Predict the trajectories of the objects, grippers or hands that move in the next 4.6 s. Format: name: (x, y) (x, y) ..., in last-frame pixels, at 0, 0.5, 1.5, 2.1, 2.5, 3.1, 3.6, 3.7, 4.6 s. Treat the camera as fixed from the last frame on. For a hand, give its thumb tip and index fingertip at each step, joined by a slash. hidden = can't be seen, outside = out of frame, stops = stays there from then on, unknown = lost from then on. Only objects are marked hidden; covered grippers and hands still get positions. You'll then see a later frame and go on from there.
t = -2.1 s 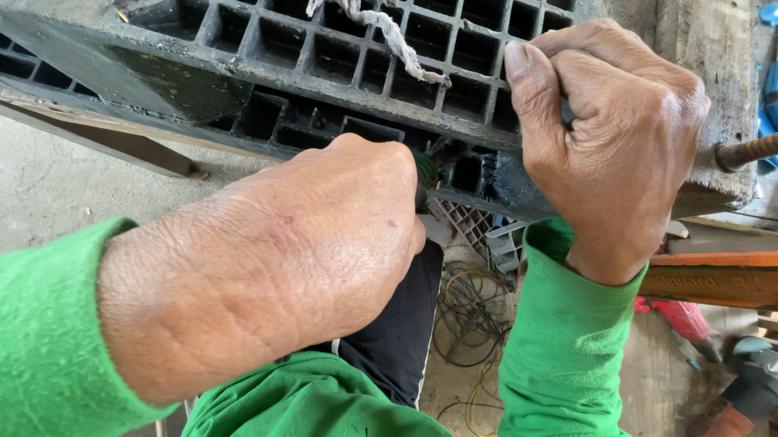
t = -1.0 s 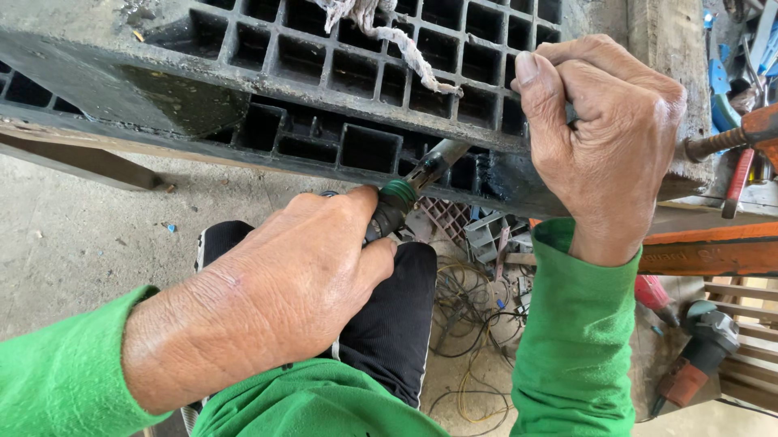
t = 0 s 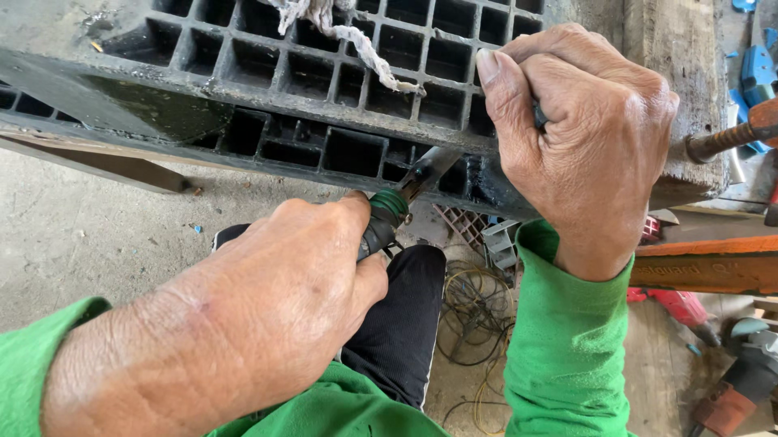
green-handled soldering iron: (387, 206) (389, 196) (393, 202) (388, 198) (387, 195) (388, 194) (376, 195) (370, 200) (330, 213)
left hand: (365, 288)/(344, 277) (351, 290)/(347, 272) (367, 285)/(350, 278) (367, 281)/(361, 274) (367, 278)/(356, 274) (367, 265)/(323, 272) (349, 259)/(326, 245) (346, 252)/(328, 235) (303, 267)/(300, 243)
right hand: (501, 70)/(512, 97) (505, 65)/(514, 94) (501, 65)/(515, 97) (501, 66)/(509, 101) (502, 69)/(511, 98) (504, 65)/(508, 97) (487, 42)/(515, 87) (490, 41)/(519, 90) (511, 58)/(512, 69)

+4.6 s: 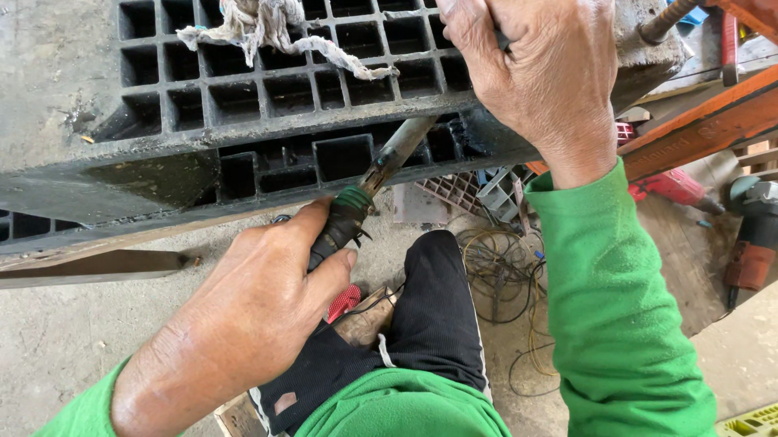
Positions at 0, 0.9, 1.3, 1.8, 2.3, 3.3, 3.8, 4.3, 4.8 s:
green-handled soldering iron: (351, 204) (364, 190) (373, 188) (384, 192) (401, 169) (399, 170) (400, 169) (400, 170) (386, 183)
left hand: (347, 256)/(333, 241) (363, 244)/(339, 215) (372, 240)/(353, 212) (395, 241)/(354, 204) (407, 233)/(357, 248) (408, 252)/(371, 270) (407, 245)/(368, 256) (406, 243)/(368, 254) (390, 253)/(349, 253)
right hand: (464, 13)/(466, 24) (480, 14)/(490, 39) (476, 1)/(485, 33) (482, 8)/(489, 30) (473, 22)/(476, 47) (474, 37)/(469, 54) (476, 36)/(466, 53) (475, 37)/(462, 53) (471, 36)/(457, 50)

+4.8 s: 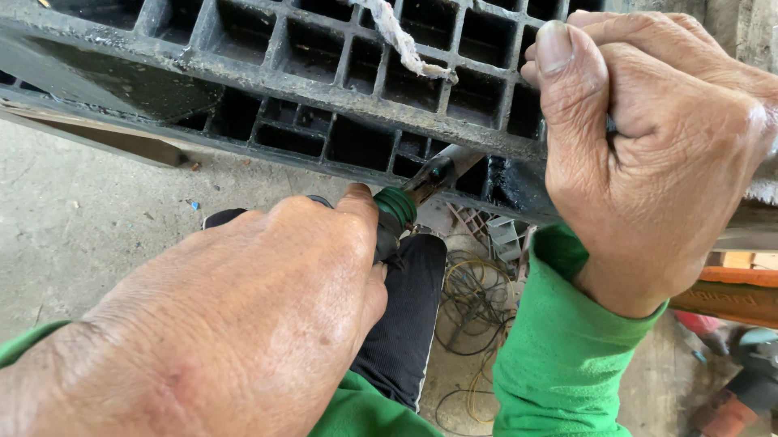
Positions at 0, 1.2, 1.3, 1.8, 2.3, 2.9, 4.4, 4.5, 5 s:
green-handled soldering iron: (394, 208) (354, 218) (332, 230) (338, 234) (371, 210) (403, 201) (370, 190) (368, 186) (349, 215)
left hand: (363, 296)/(318, 273) (331, 281)/(318, 240) (300, 333)/(317, 298) (310, 306)/(300, 263) (309, 300)/(277, 306) (340, 316)/(315, 317) (332, 276)/(264, 274) (332, 274)/(265, 278) (347, 277)/(344, 223)
right hand: (584, 78)/(554, 84) (581, 61)/(547, 72) (579, 51)/(549, 73) (575, 37)/(539, 62) (580, 62)/(544, 74) (581, 70)/(544, 78) (574, 65)/(536, 78) (571, 62)/(533, 75) (591, 61)/(551, 72)

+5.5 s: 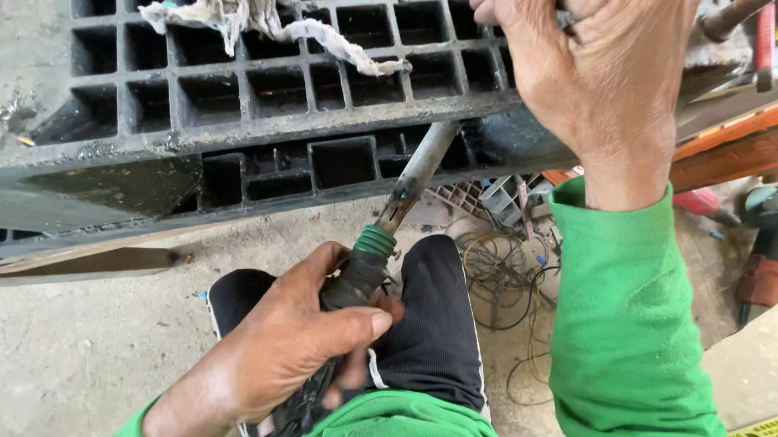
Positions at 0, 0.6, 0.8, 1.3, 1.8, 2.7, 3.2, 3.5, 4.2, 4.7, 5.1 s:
green-handled soldering iron: (372, 246) (347, 146) (366, 141) (391, 143) (391, 138) (422, 140) (391, 159) (394, 142) (416, 130) (396, 142) (382, 146)
left hand: (393, 307)/(374, 276) (346, 196)/(318, 146) (350, 198)/(338, 150) (358, 210)/(350, 164) (352, 210)/(357, 167) (386, 248)/(384, 225) (383, 225)/(370, 174) (376, 276)/(357, 125) (347, 148)/(346, 136) (334, 175)/(341, 145) (322, 175)/(329, 158)
right hand: outside/(504, 11) outside/(503, 16) outside/(505, 15) outside/(510, 9) outside/(505, 1) outside/(505, 22) (478, 216)/(482, 201) (378, 241)/(369, 203) (347, 222)/(364, 207) (305, 206)/(334, 205) (296, 215)/(316, 211)

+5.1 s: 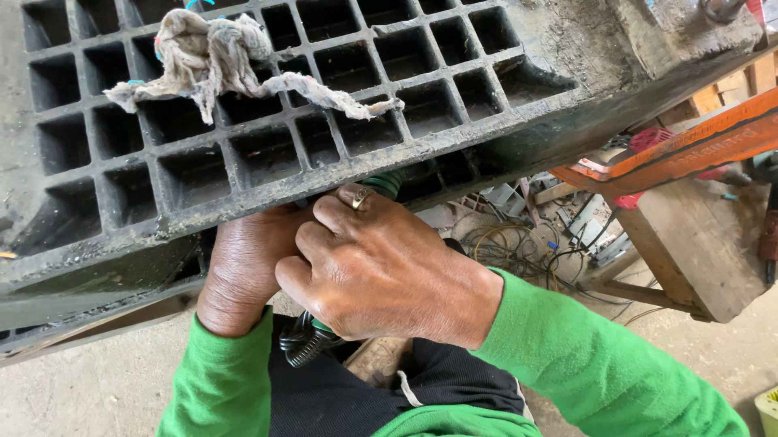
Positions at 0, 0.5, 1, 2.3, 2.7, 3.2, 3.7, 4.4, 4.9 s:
green-handled soldering iron: (382, 187) (381, 184) (384, 186) (372, 178) (375, 178) (312, 289) (390, 283) (403, 171) (373, 193)
left hand: (323, 217)/(326, 198) (319, 197)/(319, 187) (326, 196)/(314, 190) (308, 209)/(307, 184) (310, 211)/(317, 186) (291, 194)/(293, 180) (306, 183)/(334, 161) (321, 199)/(329, 158) (326, 197)/(334, 174)
right hand: (307, 278)/(327, 270) (307, 277)/(330, 271) (313, 292)/(331, 279) (309, 276)/(312, 261) (318, 287)/(310, 262) (280, 246)/(286, 233) (330, 228)/(375, 245) (316, 266)/(325, 249) (325, 293)/(312, 288)

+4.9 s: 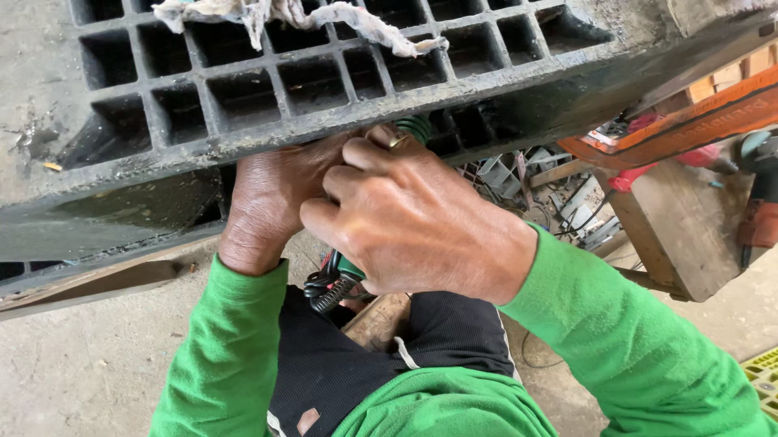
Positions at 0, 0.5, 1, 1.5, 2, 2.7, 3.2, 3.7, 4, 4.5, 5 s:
green-handled soldering iron: (411, 130) (413, 149) (405, 138) (407, 128) (406, 128) (443, 128) (487, 149) (446, 134) (458, 139) (466, 147) (401, 144)
left hand: (350, 146)/(359, 124) (372, 159)/(372, 146) (358, 167)/(364, 158) (345, 168)/(353, 141) (343, 148)/(352, 133) (354, 169)/(380, 151) (337, 158)/(386, 133) (325, 159)/(380, 119) (337, 150)/(383, 118) (340, 162)/(382, 132) (344, 176)/(380, 161)
right hand: (355, 229)/(346, 220) (370, 281)/(360, 254) (373, 237)/(355, 230) (364, 219)/(353, 207) (350, 218)/(340, 214) (389, 227)/(427, 232) (460, 133)/(499, 154) (465, 154)/(501, 173) (486, 160)/(530, 185) (499, 186)/(530, 215) (364, 249)/(365, 235)

